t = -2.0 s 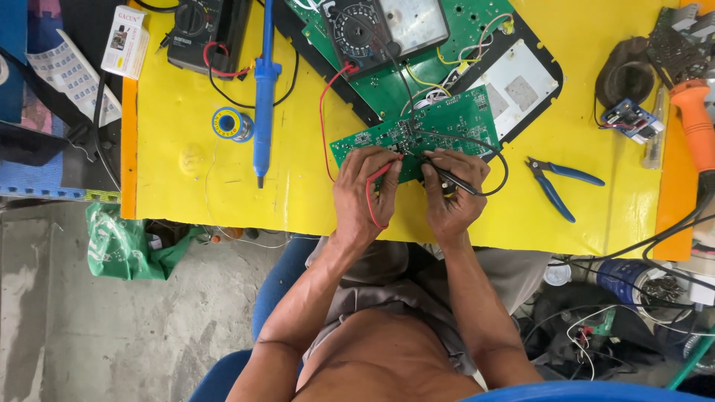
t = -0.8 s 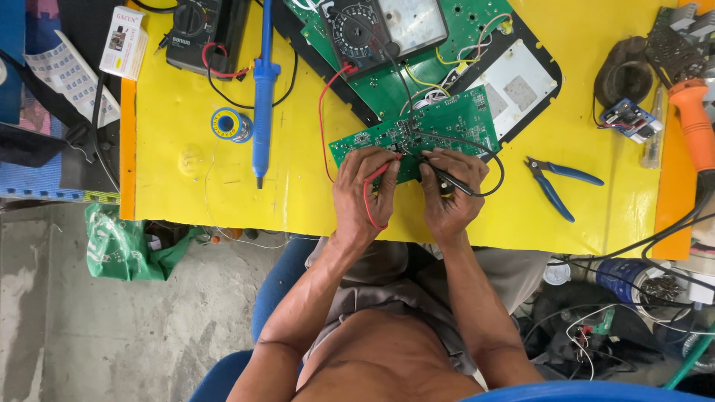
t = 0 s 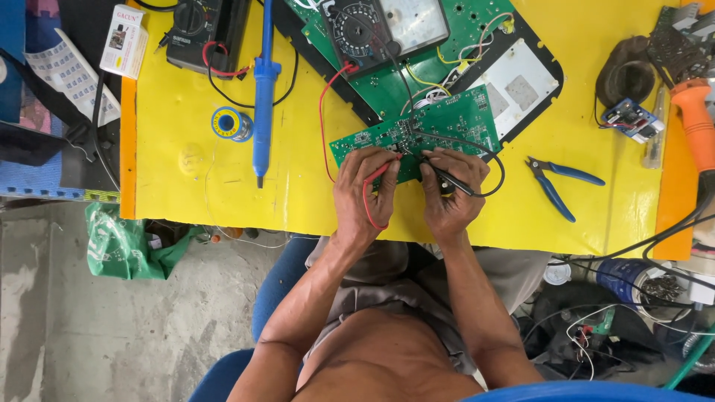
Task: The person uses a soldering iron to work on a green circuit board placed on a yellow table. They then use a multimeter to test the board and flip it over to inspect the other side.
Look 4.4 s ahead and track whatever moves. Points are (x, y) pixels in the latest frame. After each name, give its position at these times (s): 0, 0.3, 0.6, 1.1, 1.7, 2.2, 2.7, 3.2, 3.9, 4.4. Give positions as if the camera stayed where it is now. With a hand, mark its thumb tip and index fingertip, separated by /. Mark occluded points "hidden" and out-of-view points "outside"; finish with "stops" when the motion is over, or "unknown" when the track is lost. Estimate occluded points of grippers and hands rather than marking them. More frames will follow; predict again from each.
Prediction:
red multimeter probe: (378, 172) (378, 171) (372, 167) (375, 164) (375, 164) (374, 164) (374, 164) (374, 164) (363, 249) (267, 219)
black multimeter probe: (450, 179) (451, 179) (455, 176) (451, 175) (451, 175) (451, 175) (451, 176) (450, 176) (388, 223) (287, 196)
left hand: (396, 163)/(396, 155) (395, 163)/(395, 155) (384, 160)/(386, 149) (393, 155)/(392, 145) (392, 154)/(391, 146) (392, 155)/(391, 146) (392, 155)/(392, 147) (390, 156)/(391, 146) (380, 216)/(388, 194) (273, 183)/(265, 156)
right hand: (421, 160)/(430, 160) (422, 159)/(430, 159) (427, 156)/(435, 157) (423, 156)/(433, 155) (420, 155)/(430, 155) (421, 156)/(430, 154) (421, 157)/(431, 155) (422, 157)/(430, 156) (372, 236)/(386, 229) (488, 172)/(502, 152)

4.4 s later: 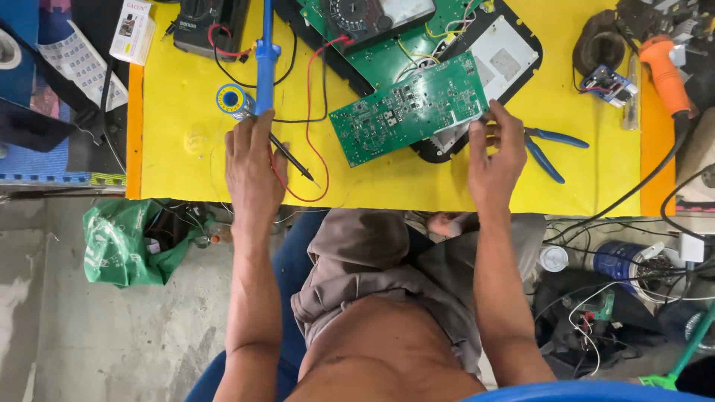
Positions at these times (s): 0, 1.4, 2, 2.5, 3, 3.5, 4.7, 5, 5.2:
small green circuit board: (409, 111) (413, 105) (409, 110) (412, 87) (419, 75) (445, 113) (444, 93) (449, 92) (449, 84)
red multimeter probe: (274, 165) (294, 162) stops
black multimeter probe: (290, 157) hidden hidden hidden hidden (348, 162) stops
left hand: (277, 142)/(270, 113) (360, 154)/(335, 128) (361, 139)/(351, 121) (351, 110)/(347, 110) (346, 88)/(343, 112) (429, 192)/(408, 183) (451, 167)/(471, 187) (452, 196)/(460, 197) (422, 167)/(427, 158)
right hand: (479, 123)/(490, 106) (510, 107)/(504, 91) (525, 87)/(523, 83) (500, 63)/(490, 61) (507, 56)/(504, 54) (518, 69)/(515, 66) (458, 138)/(466, 117) (470, 130)/(474, 114) (475, 117)/(477, 93)

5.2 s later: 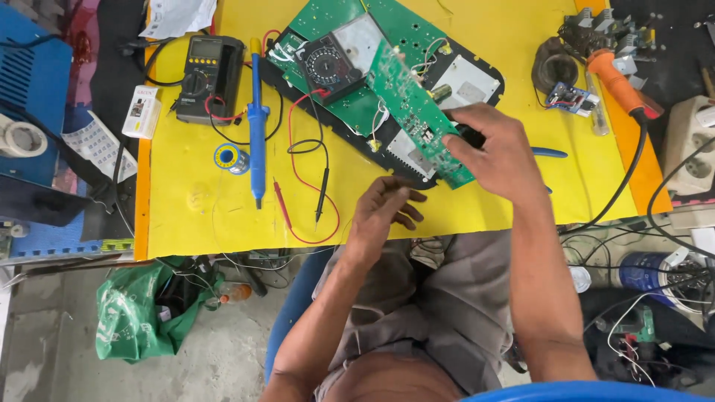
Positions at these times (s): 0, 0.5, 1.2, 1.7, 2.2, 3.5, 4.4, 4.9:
small green circuit board: (420, 115) (427, 135) (437, 128) (434, 130) (427, 129) (405, 145) (411, 126) (415, 130)
black appliance panel with large green board and metal plate: (382, 76) (382, 76) (382, 76) (388, 80) (386, 90) (387, 99) stops
left hand: (405, 190)/(410, 182) (367, 150)/(385, 149) (387, 177)/(385, 158) (380, 174)/(382, 158) (363, 172)/(365, 157) (320, 137)/(326, 146) (348, 133)/(342, 109) (360, 139)/(342, 111)
right hand: (445, 138)/(442, 116) (465, 138)/(456, 140) (516, 107)/(512, 87) (486, 82)/(502, 96) (489, 108)/(491, 104) (469, 151)/(469, 148) (478, 141)/(469, 157) (480, 143)/(470, 160)

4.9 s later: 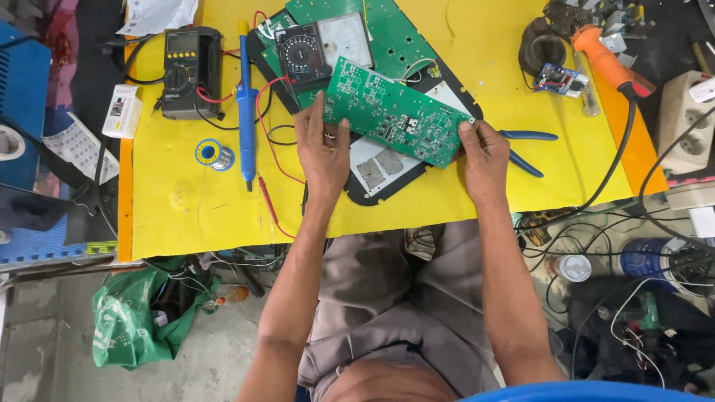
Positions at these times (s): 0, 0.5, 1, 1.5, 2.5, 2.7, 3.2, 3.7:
small green circuit board: (397, 113) (397, 115) (397, 114) (399, 112) (398, 114) (395, 116) (392, 139) (395, 138)
left hand: (341, 124)/(319, 95) (388, 131)/(372, 98) (404, 143)/(393, 111) (348, 123)/(318, 97) (338, 132)/(317, 105) (339, 133)/(317, 108) (312, 154)/(327, 123) (324, 147)/(337, 127)
right hand: (465, 124)/(457, 143) (471, 126)/(462, 144) (465, 130)/(459, 142) (462, 138)/(459, 139) stops

